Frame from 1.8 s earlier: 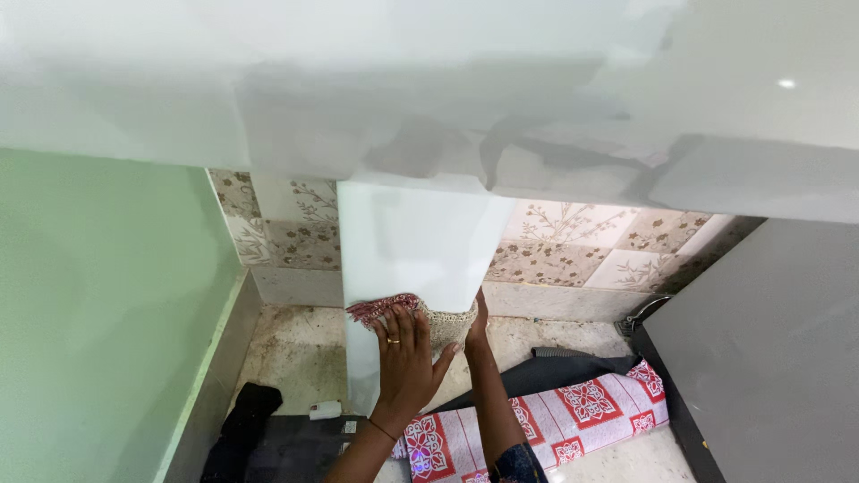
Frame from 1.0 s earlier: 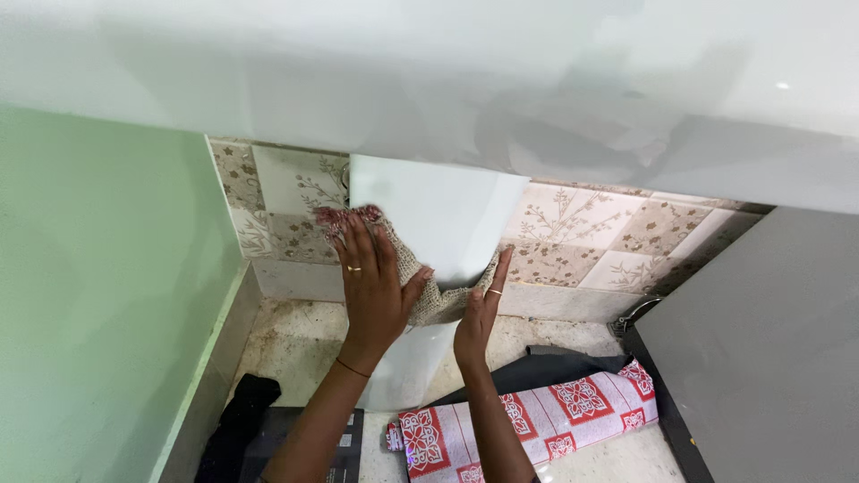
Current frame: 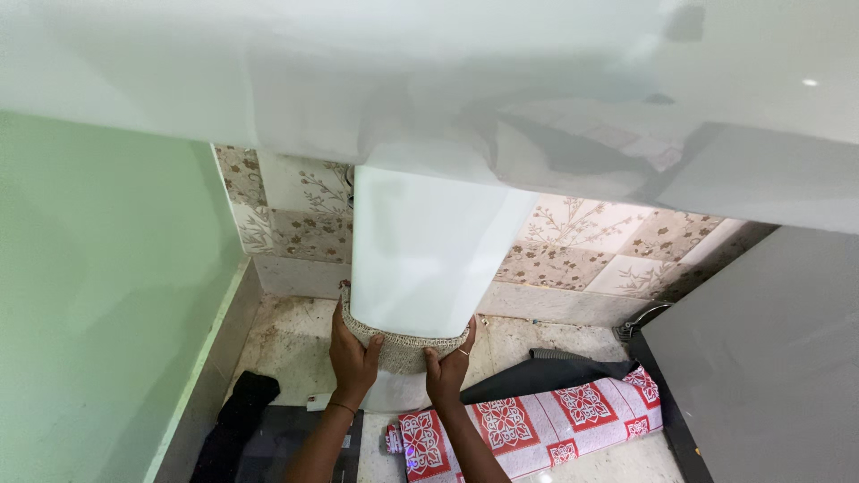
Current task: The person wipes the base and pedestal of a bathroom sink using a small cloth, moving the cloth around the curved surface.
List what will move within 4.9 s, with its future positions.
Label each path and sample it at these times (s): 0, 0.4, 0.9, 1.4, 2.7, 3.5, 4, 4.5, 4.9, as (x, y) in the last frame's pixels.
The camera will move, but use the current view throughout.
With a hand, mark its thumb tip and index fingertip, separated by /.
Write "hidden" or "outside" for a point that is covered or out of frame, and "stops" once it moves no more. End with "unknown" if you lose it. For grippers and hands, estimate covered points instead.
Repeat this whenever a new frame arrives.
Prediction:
beige knitted cloth with red fringe: (403, 354) (397, 384) (403, 370) (431, 308) (420, 310) (425, 282) (432, 312) (413, 344) (403, 373)
left hand: (381, 335)/(341, 299) (382, 373)/(338, 344) (397, 368)/(350, 356) (423, 298)/(341, 259) (413, 346)/(419, 312) (419, 318)/(421, 279) (416, 303)/(346, 260) (402, 337)/(340, 302) (393, 366)/(338, 336)
right hand: (426, 345)/(473, 318) (416, 375)/(437, 356) (421, 363)/(463, 341) (455, 296)/(516, 267) (423, 333)/(426, 308) (441, 294)/(435, 273) (474, 285)/(523, 264) (447, 327)/(481, 306) (447, 358)/(444, 349)

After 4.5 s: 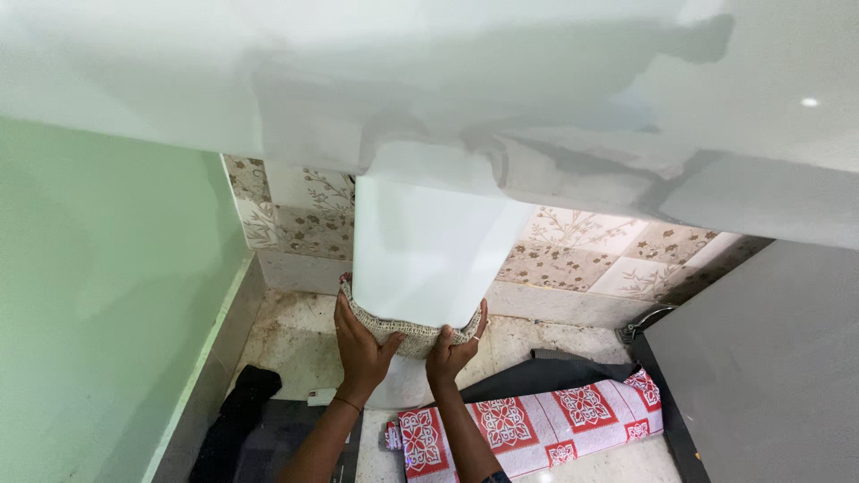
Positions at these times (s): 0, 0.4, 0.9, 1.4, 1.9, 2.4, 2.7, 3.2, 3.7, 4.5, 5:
beige knitted cloth with red fringe: (413, 339) (404, 369) (410, 367) (427, 311) (423, 327) (412, 331) (421, 323) (400, 312) (389, 337) (416, 348) (432, 333)
left hand: (402, 333)/(341, 297) (394, 361)/(340, 331) (411, 361)/(344, 343) (450, 327)/(363, 293) (457, 356)/(389, 316) (451, 355)/(395, 319) (386, 289)/(343, 253) (343, 266)/(364, 254) (357, 294)/(352, 273) (382, 326)/(347, 309) (420, 327)/(346, 292)
right hand: (448, 323)/(483, 302) (449, 354)/(446, 346) (460, 347)/(458, 327) (505, 261)/(503, 241) (476, 286)/(462, 276) (460, 342)/(453, 327) (479, 312)/(500, 283) (409, 324)/(493, 305) (392, 355)/(439, 331) (448, 357)/(479, 325) (477, 320)/(512, 272)

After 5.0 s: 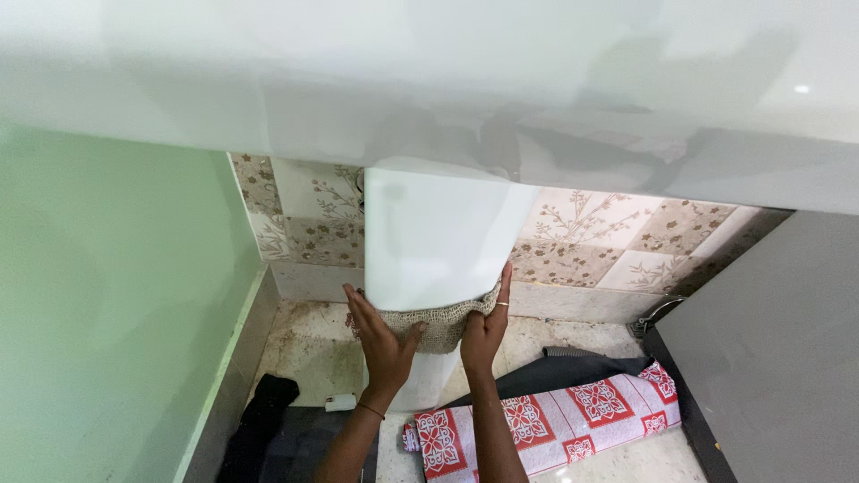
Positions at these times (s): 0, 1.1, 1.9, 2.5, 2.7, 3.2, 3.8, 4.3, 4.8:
beige knitted cloth with red fringe: (435, 327) (427, 355) (438, 325) (415, 357) (424, 338) (428, 323) (410, 358) (415, 380) (440, 296)
left hand: (423, 322)/(352, 290) (404, 347)/(363, 347) (455, 340)/(398, 305) (434, 352)/(369, 333) (416, 327)/(350, 299) (418, 307)/(346, 271) (401, 349)/(351, 316) (412, 373)/(355, 360) (442, 301)/(365, 257)
right hand: (478, 314)/(510, 266) (459, 349)/(476, 309) (479, 295)/(478, 273) (455, 360)/(455, 347) (470, 332)/(483, 306) (468, 329)/(497, 284) (441, 363)/(471, 332) (452, 379)/(462, 345) (492, 289)/(510, 241)

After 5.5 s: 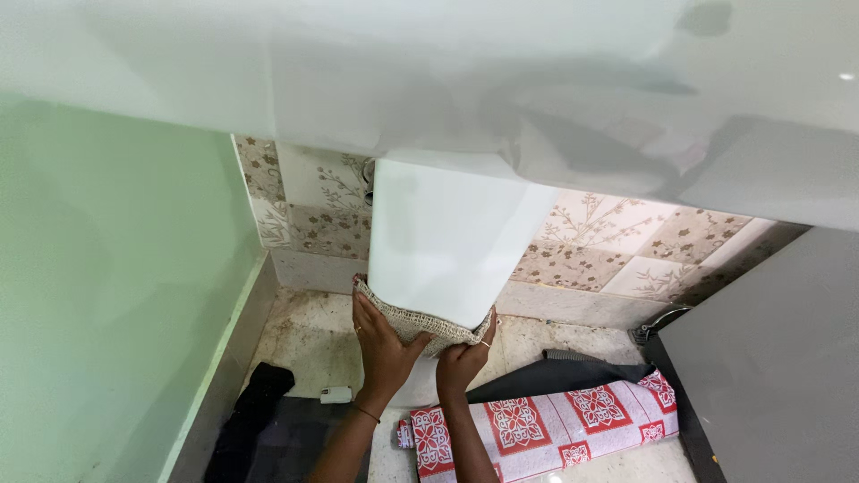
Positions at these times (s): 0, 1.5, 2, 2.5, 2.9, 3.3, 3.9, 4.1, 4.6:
beige knitted cloth with red fringe: (429, 331) (452, 264) (447, 299) (443, 337) (415, 337) (426, 300) (416, 324) (411, 344) (409, 374)
left hand: (432, 335)/(360, 296) (472, 278)/(395, 217) (467, 321)/(414, 278) (467, 359)/(427, 322) (437, 339)/(377, 303) (391, 254)/(356, 221) (358, 290)/(365, 272) (360, 315)/(353, 294) (369, 352)/(349, 337)
right hand: (466, 344)/(494, 307) (527, 243)/(534, 213) (501, 267)/(492, 254) (459, 334)/(449, 327) (442, 373)/(467, 345) (470, 296)/(506, 270) (440, 324)/(503, 296) (435, 345)/(491, 312) (440, 376)/(455, 345)

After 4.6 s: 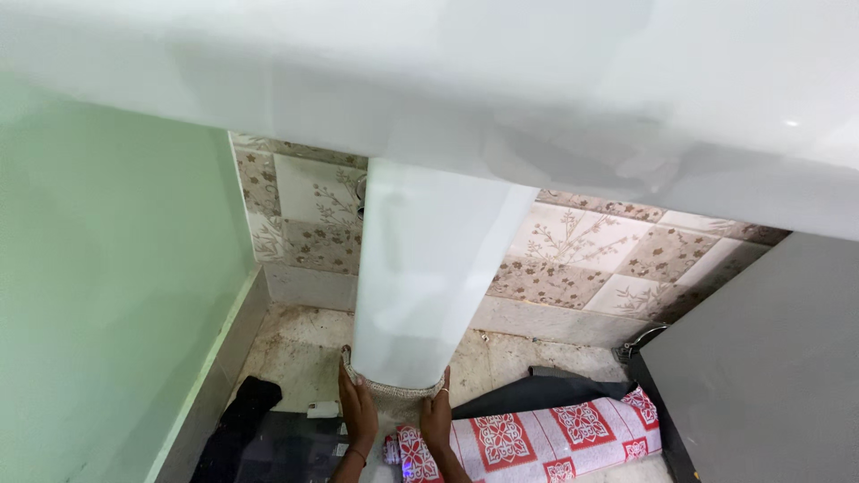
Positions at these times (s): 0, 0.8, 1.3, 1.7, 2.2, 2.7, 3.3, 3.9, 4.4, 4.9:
beige knitted cloth with red fringe: (397, 398) (451, 240) (430, 294) (415, 342) (425, 290) (430, 288) (396, 355) (420, 322) (411, 367) (404, 406)
left hand: (359, 375)/(339, 360) (455, 243)/(370, 177) (429, 309)/(408, 271) (412, 369)/(409, 338) (421, 329)/(423, 286) (430, 310)/(414, 266) (399, 373)/(377, 341) (393, 305)/(351, 277) (392, 354)/(351, 328) (392, 405)/(350, 374)
right hand: (428, 401)/(444, 369) (508, 255)/(558, 200) (456, 315)/(462, 280) (431, 364)/(422, 342) (438, 321)/(428, 293) (455, 304)/(448, 264) (411, 370)/(404, 347) (463, 323)/(498, 283) (444, 368)/(482, 339) (439, 396)/(451, 372)

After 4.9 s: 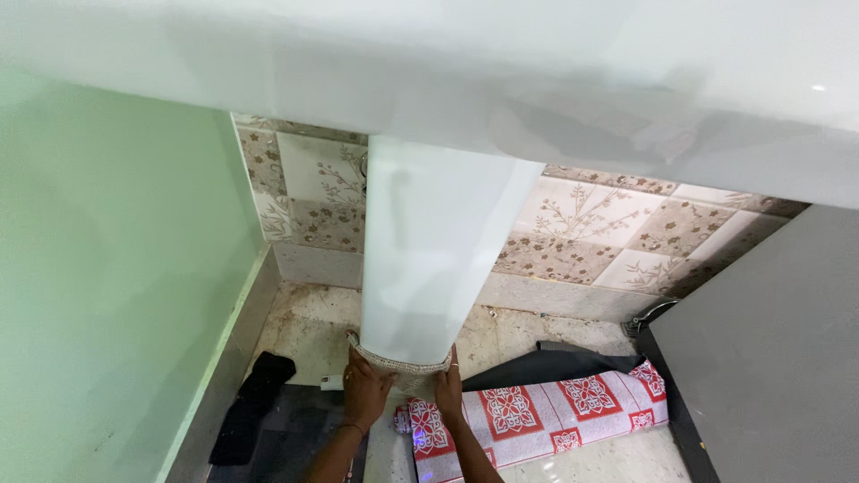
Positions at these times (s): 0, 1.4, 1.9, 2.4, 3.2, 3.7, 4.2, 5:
beige knitted cloth with red fringe: (407, 376) (436, 319) (417, 309) (404, 284) (392, 327) (412, 330) (441, 289) (428, 338)
left hand: (395, 375)/(353, 346) (458, 342)/(428, 302) (434, 311)/(390, 276) (351, 233)/(359, 220) (351, 300)/(352, 293) (398, 325)/(352, 300) (441, 288)/(366, 240) (444, 350)/(396, 318)
right hand: (441, 365)/(452, 342) (470, 299)/(460, 289) (446, 343)/(466, 324) (431, 306)/(484, 276) (402, 343)/(412, 314) (436, 330)/(467, 307) (503, 266)/(517, 234) (472, 310)/(456, 303)

